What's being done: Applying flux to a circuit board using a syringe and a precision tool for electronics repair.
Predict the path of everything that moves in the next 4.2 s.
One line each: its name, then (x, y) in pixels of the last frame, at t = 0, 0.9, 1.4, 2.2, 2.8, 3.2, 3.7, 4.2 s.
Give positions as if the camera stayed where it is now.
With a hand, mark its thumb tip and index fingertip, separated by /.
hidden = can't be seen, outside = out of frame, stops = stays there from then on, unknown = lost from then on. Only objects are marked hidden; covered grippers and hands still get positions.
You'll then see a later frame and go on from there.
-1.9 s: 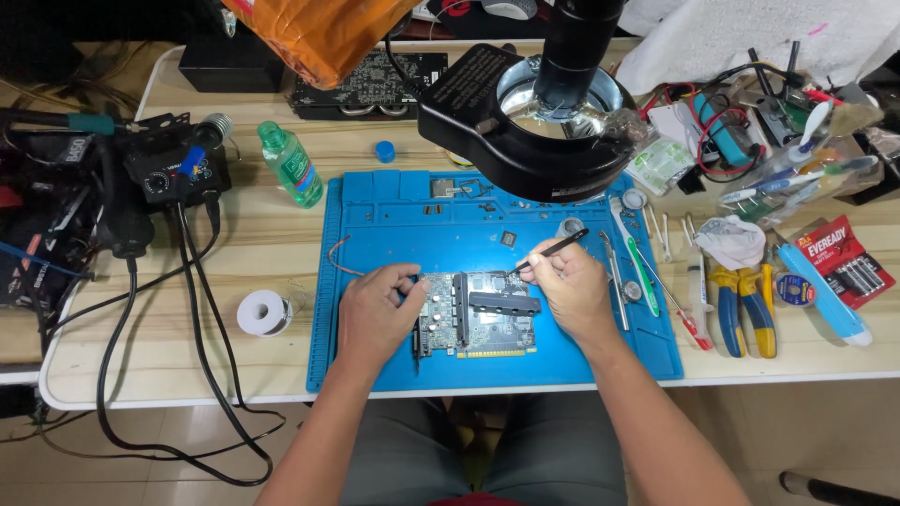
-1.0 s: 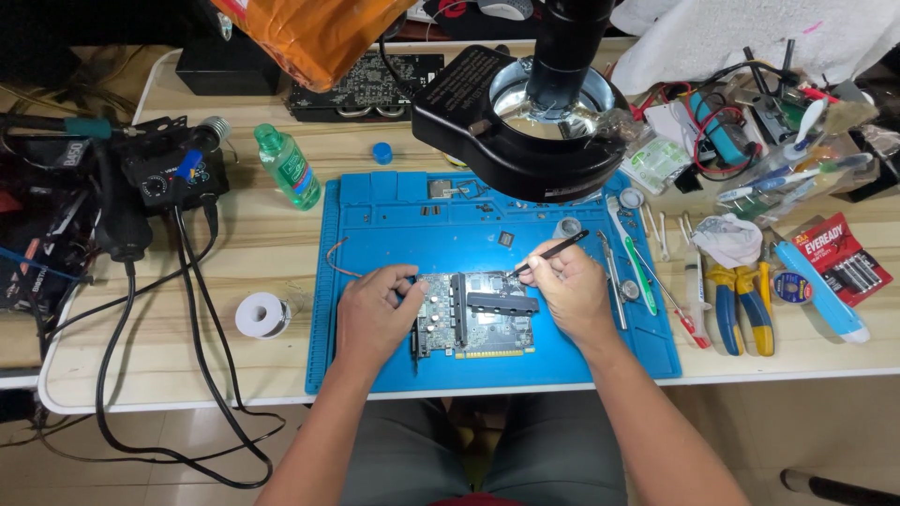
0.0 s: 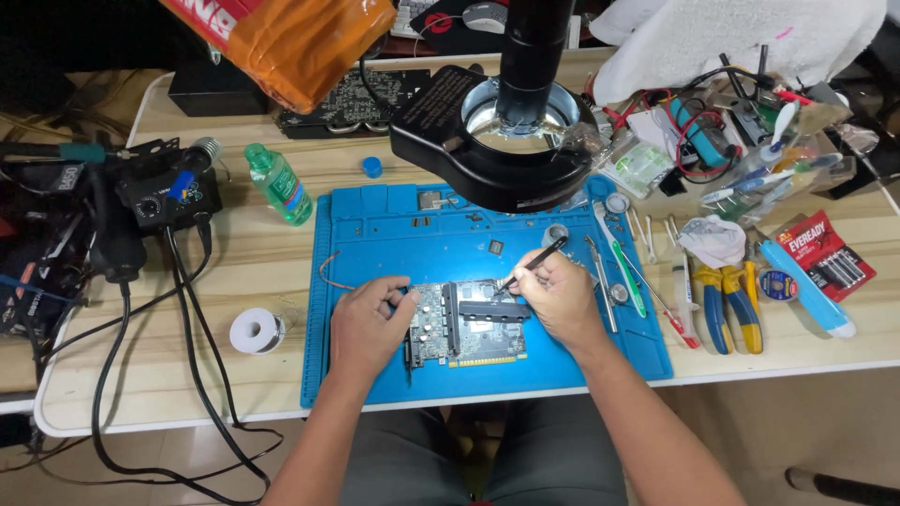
black precision tweezers: (532, 266) (531, 265) (531, 265) (533, 264) (545, 261) (596, 300) (546, 379) (544, 382)
right hand: (519, 270)/(515, 267) (519, 271)/(515, 268) (519, 270)/(515, 268) (523, 268)/(517, 265) (530, 263)/(525, 266) (586, 310)/(573, 314) (526, 371)/(534, 365) (524, 364)/(535, 368)

